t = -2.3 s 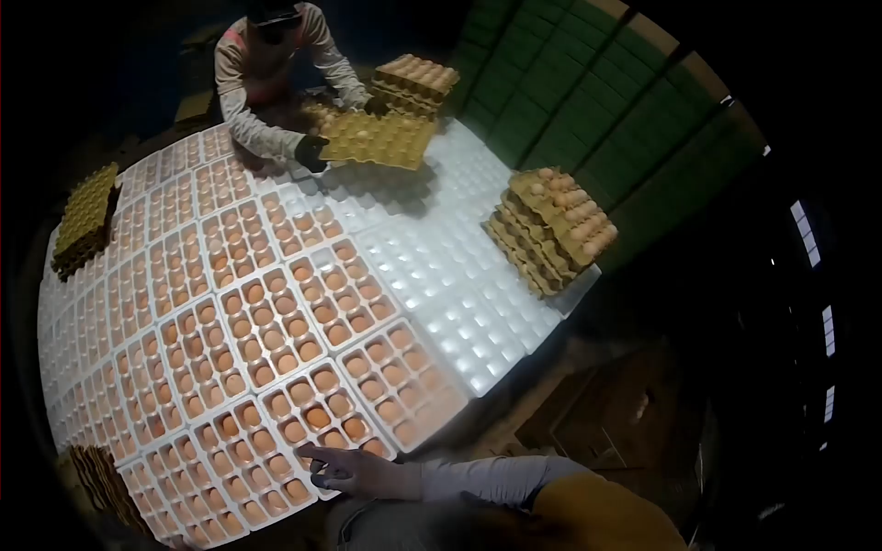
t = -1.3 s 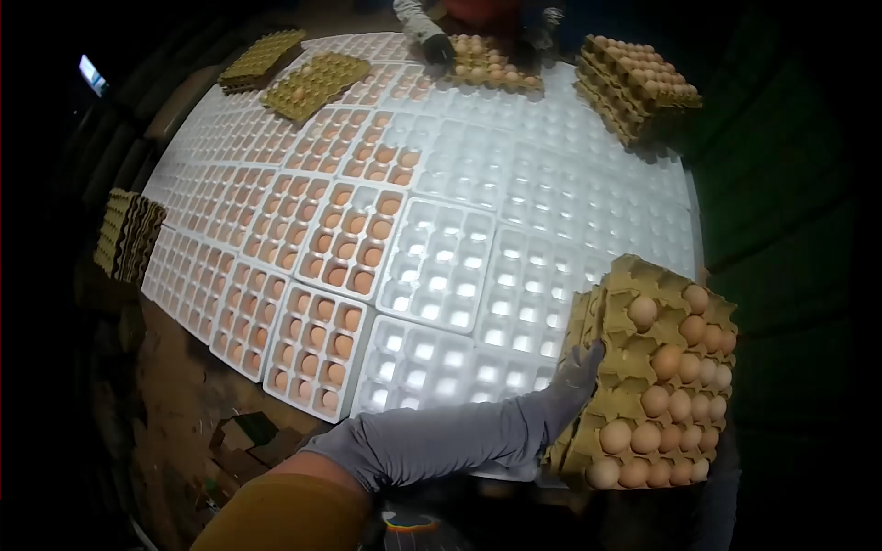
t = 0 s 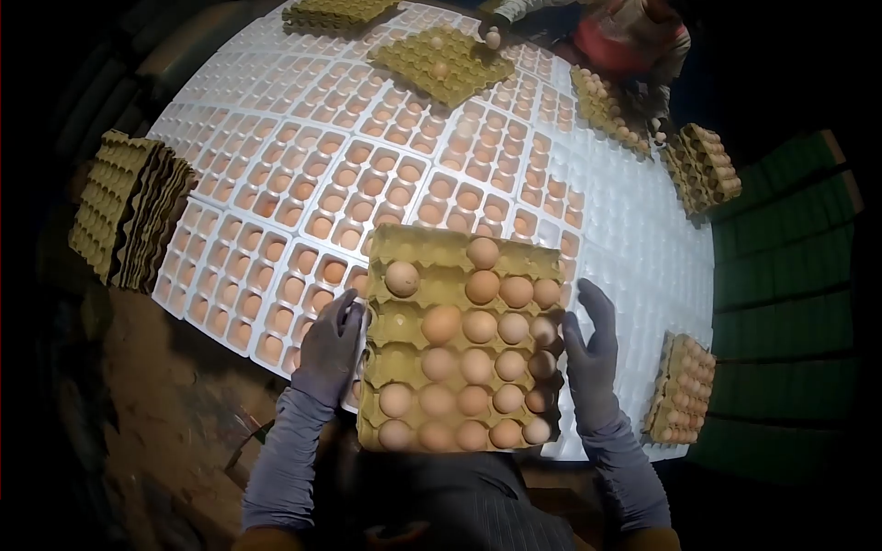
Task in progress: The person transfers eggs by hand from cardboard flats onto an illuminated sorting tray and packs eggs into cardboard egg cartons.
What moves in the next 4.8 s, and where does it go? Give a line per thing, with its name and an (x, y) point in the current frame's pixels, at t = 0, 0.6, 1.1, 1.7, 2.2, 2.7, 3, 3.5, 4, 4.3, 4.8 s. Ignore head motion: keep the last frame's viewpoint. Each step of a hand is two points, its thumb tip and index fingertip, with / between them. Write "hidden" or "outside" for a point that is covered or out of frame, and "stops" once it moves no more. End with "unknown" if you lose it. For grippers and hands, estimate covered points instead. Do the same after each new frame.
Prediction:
yellow cardboard egg flat: (462, 342) (426, 327) (478, 342) stops
stack of filled egg flats: (462, 358) (494, 357) (512, 356) stops
brown egg: hidden (664, 435) (462, 467) hidden hidden hidden hidden hidden hidden hidden hidden
handful of three brown eggs: hidden hidden hidden hidden hidden (504, 281) (504, 281) (502, 288) (472, 285) (578, 303) (604, 395)
pair of brown eggs: hidden hidden hidden hidden hidden (440, 287) (439, 293) (439, 298) (419, 323) (410, 332) (398, 336)
left hand: (358, 313)/(352, 293) (312, 315)/(310, 290) (479, 441)/(488, 427) (446, 419)/(449, 412) (403, 372)/(404, 357) (314, 299)/(310, 269) (485, 268)/(498, 242) (490, 258)/(508, 238) (443, 330)/(441, 298) (446, 311)/(451, 282) (443, 359)/(465, 330)
right hand: (564, 320)/(584, 283) (679, 442)/(670, 412) (466, 478)/(462, 468) (501, 385)/(498, 385) (446, 465)/(443, 458) (595, 479)/(597, 467) (555, 305)/(557, 285) (521, 306)/(526, 280) (488, 298)/(498, 272) (620, 282)/(570, 285) (640, 391)/(607, 372)

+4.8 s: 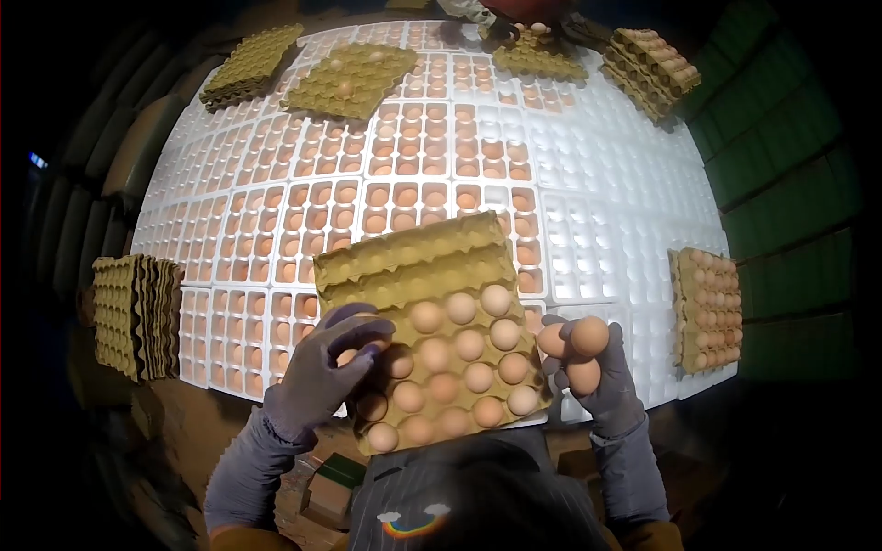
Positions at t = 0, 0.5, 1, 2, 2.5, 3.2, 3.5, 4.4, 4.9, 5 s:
handful of three brown eggs: (577, 349) (609, 335) (614, 235) (568, 165) (568, 165) (568, 165) (568, 165) hidden hidden hidden
pair of brown eggs: (358, 347) (427, 225) (517, 157) hidden hidden hidden hidden hidden hidden hidden
handful of brown eggs: hidden hidden hidden (523, 290) (525, 270) (471, 332) (533, 326) (613, 206) (602, 205) (602, 205)
handful of brown eggs: hidden hidden hidden (504, 306) (442, 339) (384, 366) (426, 350) (552, 198) (556, 209) (556, 209)
left hand: (372, 359)/(383, 327) (461, 252)/(462, 207) (540, 156)/(536, 147) (419, 217)/(400, 191) (466, 313)/(471, 282) (392, 371)/(390, 347) (429, 362)/(427, 341) (561, 207)/(557, 197) (568, 200)/(557, 188) (572, 211)/(569, 198)
right hand: (607, 336)/(565, 325) (623, 324)/(595, 319) (618, 236)/(619, 218) (586, 190)/(583, 172) (546, 249)/(521, 246) (486, 359)/(473, 334) (543, 301)/(509, 309) (607, 214)/(608, 203) (609, 184)/(608, 168) (609, 215)/(608, 194)

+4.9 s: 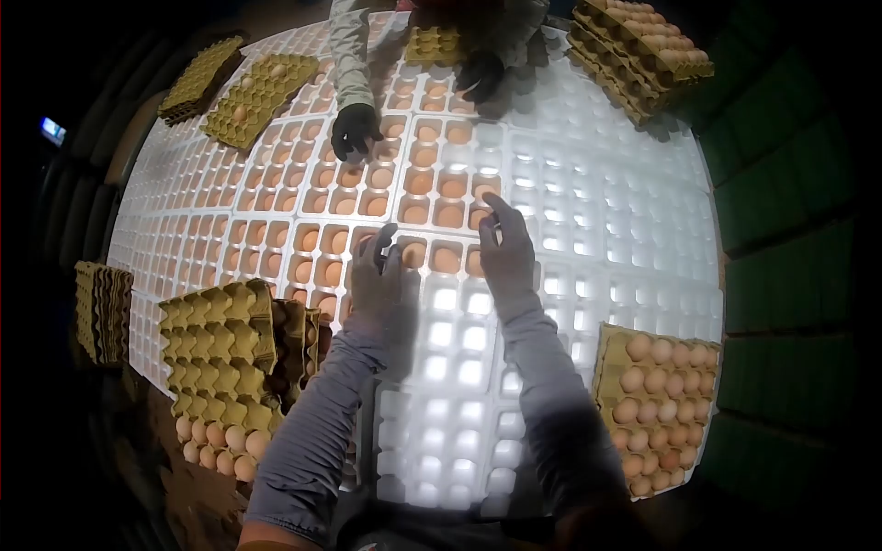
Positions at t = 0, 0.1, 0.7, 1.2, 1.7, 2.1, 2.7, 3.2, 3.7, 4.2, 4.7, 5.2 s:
pair of brown eggs: hidden hidden (182, 450) (143, 416) (143, 432) (160, 447) (369, 338) (383, 341) (399, 310) (397, 330) hidden hidden
handful of three brown eggs: hidden hidden (232, 459) (220, 446) (206, 422) (217, 470) (473, 389) (460, 321) (453, 325) (454, 330) (257, 195) (247, 116)
left hand: (399, 251)/(395, 231) (414, 265)/(415, 244) (181, 441)/(175, 420) (136, 418)/(146, 408) (136, 425)/(149, 418) (154, 460)/(169, 436) (370, 361)/(369, 317) (375, 336)/(387, 320) (383, 307)/(393, 303) (395, 340)/(388, 314) (182, 401)/(162, 367) (213, 399)/(192, 364)
right hand: (483, 223)/(485, 198) (472, 273)/(472, 242) (257, 472)/(239, 449) (226, 456)/(231, 436) (213, 441)/(206, 419) (221, 466)/(210, 441) (450, 405)/(472, 376) (446, 332)/(443, 309) (451, 332)/(445, 308) (464, 348)/(461, 314) (244, 198)/(253, 185) (243, 139)/(247, 133)

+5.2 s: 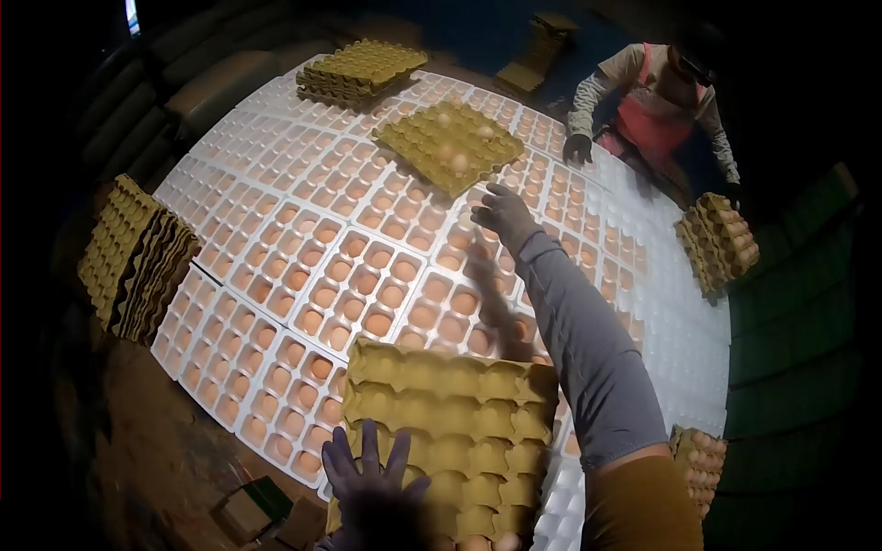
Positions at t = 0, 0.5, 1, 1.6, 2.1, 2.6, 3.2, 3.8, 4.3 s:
yellow cardboard egg flat: (448, 441) (448, 441) (448, 441) (448, 441) (448, 441) (448, 441) (447, 453) (296, 357) (233, 370)
pair of brown eggs: (422, 546) (422, 546) outside (410, 542) (615, 497) (576, 466) hidden hidden hidden
pair of brown eggs: (491, 545) (491, 545) (490, 541) (476, 540) (629, 473) (620, 455) (607, 432) hidden hidden
handful of brown eggs: hidden hidden hidden hidden hidden hidden hidden (478, 393) (441, 379)
left hand: (423, 478)/(399, 436) (376, 534)/(384, 513) outside/(407, 546) (390, 521)/(434, 531) (629, 506)/(620, 481) (585, 468)/(592, 446) (399, 541)/(370, 519) (238, 455)/(211, 418) (364, 387)/(372, 361)
right hand: (478, 195)/(475, 189) outside/(524, 536) outside/(498, 533) outside/(487, 529) (622, 480)/(638, 460) (609, 478)/(623, 458) (599, 442)/(614, 429) (572, 465)/(586, 448) (422, 390)/(421, 369)

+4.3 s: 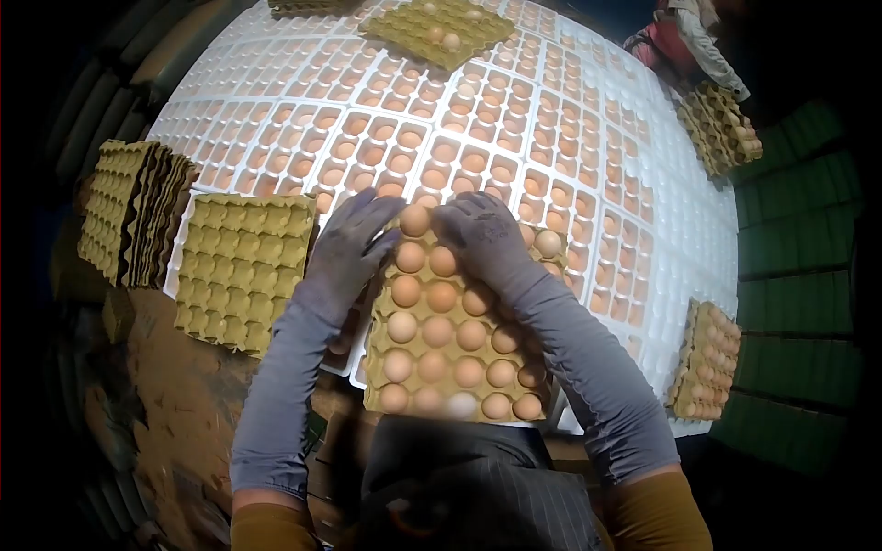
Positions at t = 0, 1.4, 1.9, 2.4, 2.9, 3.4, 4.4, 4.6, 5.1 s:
handful of brown eggs: (462, 227) hidden (633, 397) (621, 368) (631, 378) (631, 378) hidden hidden hidden
handful of brown eggs: (393, 227) hidden (522, 359) (564, 372) (576, 370) stops
pair of brown eggs: hidden hidden hidden hidden (567, 256) (511, 227) (554, 224) (581, 272) (618, 364)
pair of brown eggs: hidden hidden hidden hidden hidden hidden (485, 261) (485, 250) (521, 256)
left hand: (386, 237)/(392, 208) (395, 274)/(416, 251) (556, 397)/(581, 359) (596, 403)/(599, 381) (631, 395)/(647, 370) (437, 231)/(447, 204) (484, 277)/(485, 247) (496, 259)/(489, 238) (509, 275)/(522, 249)
right hand: (446, 232)/(443, 212) (447, 279)/(460, 251) (626, 408)/(638, 391) (606, 377)/(607, 367) (659, 362)/(661, 341) (509, 243)/(509, 234) (551, 228)/(556, 221) (582, 272)/(583, 251) (603, 384)/(620, 355)

